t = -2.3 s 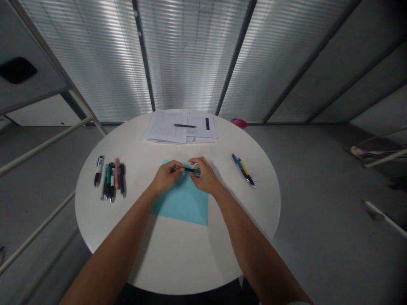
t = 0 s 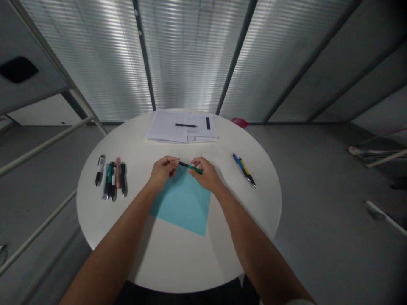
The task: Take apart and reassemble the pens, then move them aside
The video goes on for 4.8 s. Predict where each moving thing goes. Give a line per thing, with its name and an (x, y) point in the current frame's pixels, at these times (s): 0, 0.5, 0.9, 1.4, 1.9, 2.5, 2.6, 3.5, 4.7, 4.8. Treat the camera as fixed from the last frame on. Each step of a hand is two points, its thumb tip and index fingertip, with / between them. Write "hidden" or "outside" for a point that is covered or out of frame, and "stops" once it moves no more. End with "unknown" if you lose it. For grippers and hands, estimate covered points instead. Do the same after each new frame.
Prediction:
green pen with black grip: (190, 167) (189, 166) (188, 165) (187, 162) (192, 162) (199, 161) (202, 161) (211, 166) (206, 169) (206, 169)
left hand: (180, 162)/(179, 162) (177, 160)/(176, 161) (176, 159)/(174, 160) (173, 157)/(171, 159) (177, 159)/(175, 163) (184, 169)/(183, 166) (182, 169)/(183, 163) (163, 157)/(165, 156) stops
right hand: (190, 169)/(191, 165) (191, 169)/(192, 164) (192, 167)/(193, 162) (193, 165)/(194, 161) (202, 154)/(200, 158) (218, 149)/(200, 158) (222, 149)/(206, 159) (213, 150)/(202, 158) (196, 170)/(195, 175) (195, 170)/(195, 176)

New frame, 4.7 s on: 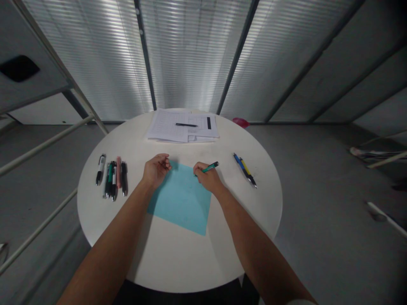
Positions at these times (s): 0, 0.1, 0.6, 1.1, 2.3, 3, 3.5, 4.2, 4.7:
green pen with black grip: (207, 169) (207, 169) (209, 167) (208, 157) (225, 151) (225, 161) (230, 161) stops
right hand: (196, 170)/(195, 175) (196, 170)/(195, 175) (199, 168)/(199, 173) (202, 164)/(208, 145) (217, 163)/(222, 144) (223, 162)/(228, 154) (228, 161)/(231, 157) stops

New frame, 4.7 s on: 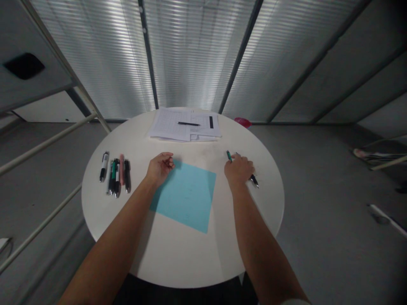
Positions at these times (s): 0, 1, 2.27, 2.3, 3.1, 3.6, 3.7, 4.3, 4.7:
left hand: (170, 158)/(171, 155) (169, 157)/(171, 155) (170, 158)/(171, 155) (170, 157)/(171, 155) (170, 158)/(171, 155) (165, 156)/(167, 154) (163, 156)/(165, 154) (143, 160)/(133, 154) (147, 159)/(142, 157)
right hand: (233, 161)/(234, 157) (238, 162)/(239, 157) (239, 163)/(240, 159) (239, 163)/(240, 159) (224, 158)/(221, 153) (202, 167)/(197, 166) stops

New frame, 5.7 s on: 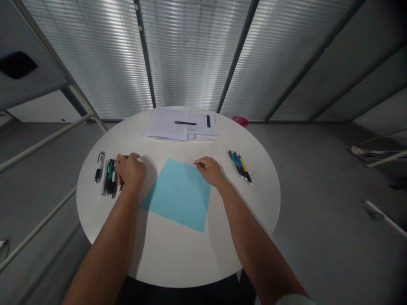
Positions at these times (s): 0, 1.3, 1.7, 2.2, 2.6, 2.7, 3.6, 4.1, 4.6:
black pen: (121, 180) (179, 168) (181, 168) (187, 154) (186, 155) stops
left hand: (137, 163)/(139, 156) (182, 166)/(187, 161) (177, 163)/(181, 158) (165, 153)/(169, 157) (166, 153)/(167, 164) stops
right hand: (199, 165)/(194, 165) (189, 168)/(186, 165) (192, 163)/(191, 164) (205, 153)/(203, 155) (204, 153)/(202, 156) stops

